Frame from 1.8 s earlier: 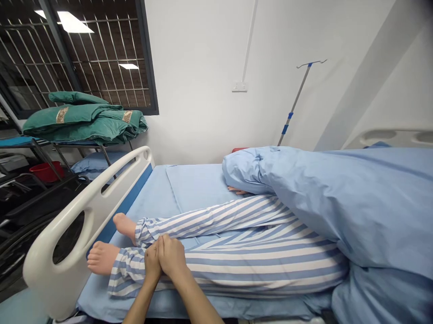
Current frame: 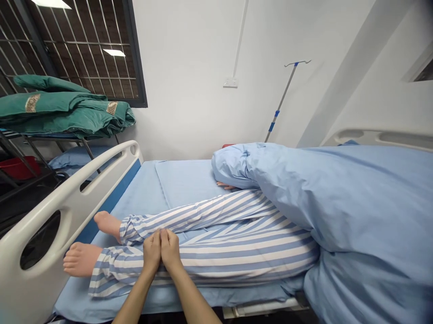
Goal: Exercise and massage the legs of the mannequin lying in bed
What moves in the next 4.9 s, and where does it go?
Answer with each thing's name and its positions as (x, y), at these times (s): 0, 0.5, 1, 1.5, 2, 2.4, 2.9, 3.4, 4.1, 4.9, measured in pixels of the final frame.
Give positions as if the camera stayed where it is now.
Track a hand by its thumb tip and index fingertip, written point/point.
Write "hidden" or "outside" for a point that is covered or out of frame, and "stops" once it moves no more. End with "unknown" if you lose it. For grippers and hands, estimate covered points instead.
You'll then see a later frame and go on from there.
left hand: (161, 231)/(163, 241) (159, 230)/(158, 244) (161, 230)/(160, 243) (162, 229)/(162, 244) (168, 229)/(172, 238) (172, 230)/(174, 242) (173, 235)/(176, 246) (173, 234)/(174, 248) (178, 236)/(183, 243) (188, 234)/(192, 244)
right hand: (164, 231)/(162, 242) (169, 227)/(168, 239) (170, 226)/(170, 238) (170, 226)/(170, 238) (173, 225)/(171, 237) (175, 231)/(171, 242) (177, 231)/(174, 242) (177, 237)/(174, 249) (183, 233)/(180, 242) (192, 230)/(189, 241)

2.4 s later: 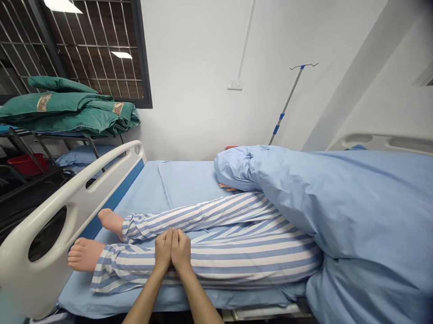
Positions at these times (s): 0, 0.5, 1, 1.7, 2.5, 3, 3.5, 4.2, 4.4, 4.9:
left hand: (173, 230)/(175, 241) (174, 234)/(177, 246) (174, 234)/(174, 248) (179, 236)/(183, 243) (189, 234)/(192, 244) (202, 229)/(202, 243) (204, 230)/(205, 242) (213, 230)/(213, 243) (216, 233)/(215, 245) (224, 231)/(225, 244)
right hand: (176, 231)/(172, 242) (178, 230)/(175, 241) (178, 237)/(174, 248) (184, 233)/(181, 242) (193, 230)/(190, 241) (208, 228)/(205, 239) (208, 230)/(203, 240) (218, 227)/(215, 239) (223, 231)/(221, 243) (231, 228)/(228, 240)

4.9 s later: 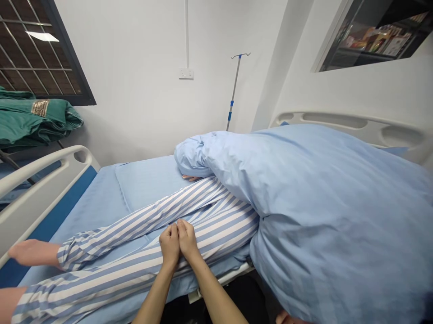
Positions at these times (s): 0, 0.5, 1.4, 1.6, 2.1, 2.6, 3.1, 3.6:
mannequin leg in striped pajamas: (141, 268) (143, 267) (149, 264) (148, 265) (152, 263) (155, 258) (158, 259) (161, 257)
left hand: (176, 225)/(179, 236) (179, 223)/(178, 236) (193, 216)/(194, 229) (195, 218)/(196, 230) (202, 215)/(202, 227) (204, 214)/(207, 227) (212, 207)/(216, 221) (217, 206)/(219, 221)
right hand: (180, 220)/(179, 232) (186, 219)/(186, 231) (197, 217)/(195, 227) (200, 214)/(198, 225) (206, 213)/(204, 224) (207, 211)/(206, 220) (218, 205)/(217, 215) (222, 206)/(223, 216)

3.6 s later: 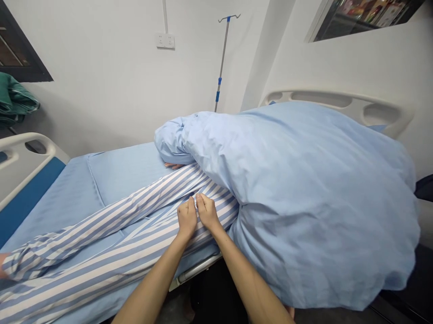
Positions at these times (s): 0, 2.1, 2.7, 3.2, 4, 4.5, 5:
mannequin leg in striped pajamas: (122, 262) (121, 268) (126, 266) (111, 273) (108, 273) (106, 275) (101, 278)
left hand: (192, 197)/(194, 213) (24, 274)/(19, 293) (31, 279)/(41, 281) unknown
right hand: (197, 196)/(198, 207) (210, 192)/(212, 198) (112, 222)/(124, 230) (21, 277)/(28, 286) outside/(0, 294) (16, 271)/(12, 289) (7, 275)/(6, 293)

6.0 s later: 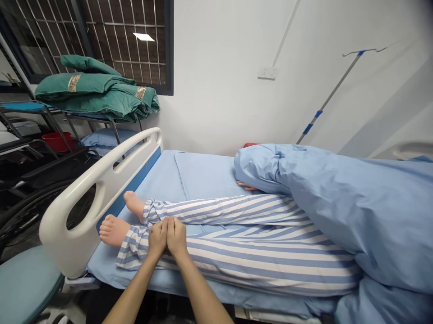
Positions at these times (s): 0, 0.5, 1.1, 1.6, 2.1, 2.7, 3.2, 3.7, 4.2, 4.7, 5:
left hand: (168, 220)/(169, 231) (172, 217)/(171, 229) (175, 219)/(174, 230) (177, 221)/(180, 230) (183, 218)/(182, 230) (188, 220)/(189, 230) (196, 220)/(196, 232) (198, 223)/(199, 235) (205, 221)/(206, 233) (208, 224)/(208, 236) (216, 220)/(215, 233)
right hand: (170, 218)/(166, 228) (177, 217)/(171, 227) (179, 221)/(172, 230) (181, 219)/(176, 228) (187, 219)/(181, 230) (191, 220)/(186, 229) (200, 220)/(195, 230) (203, 221)/(199, 231) (209, 221)/(205, 231) (213, 222)/(209, 233) (220, 222)/(214, 231)

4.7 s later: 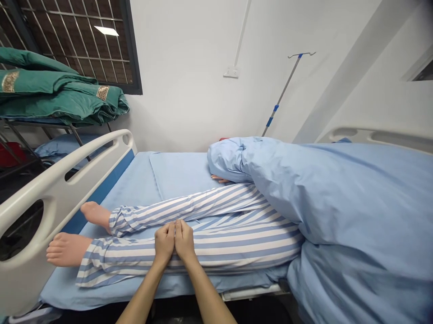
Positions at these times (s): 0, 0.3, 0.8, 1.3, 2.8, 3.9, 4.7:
mannequin leg in striped pajamas: (178, 251) (177, 252) (177, 251) (178, 251) (182, 253) (189, 254) (195, 252)
left hand: (175, 223)/(175, 234) (181, 218)/(181, 230) (183, 223)/(184, 236) (192, 221)/(191, 235) (213, 220)/(214, 232) (225, 220)/(225, 233) (237, 219)/(236, 232)
right hand: (179, 220)/(175, 232) (185, 219)/(181, 229) (188, 219)/(185, 231) (196, 219)/(193, 229) (219, 219)/(217, 230) (230, 218)/(225, 228) (240, 217)/(236, 225)

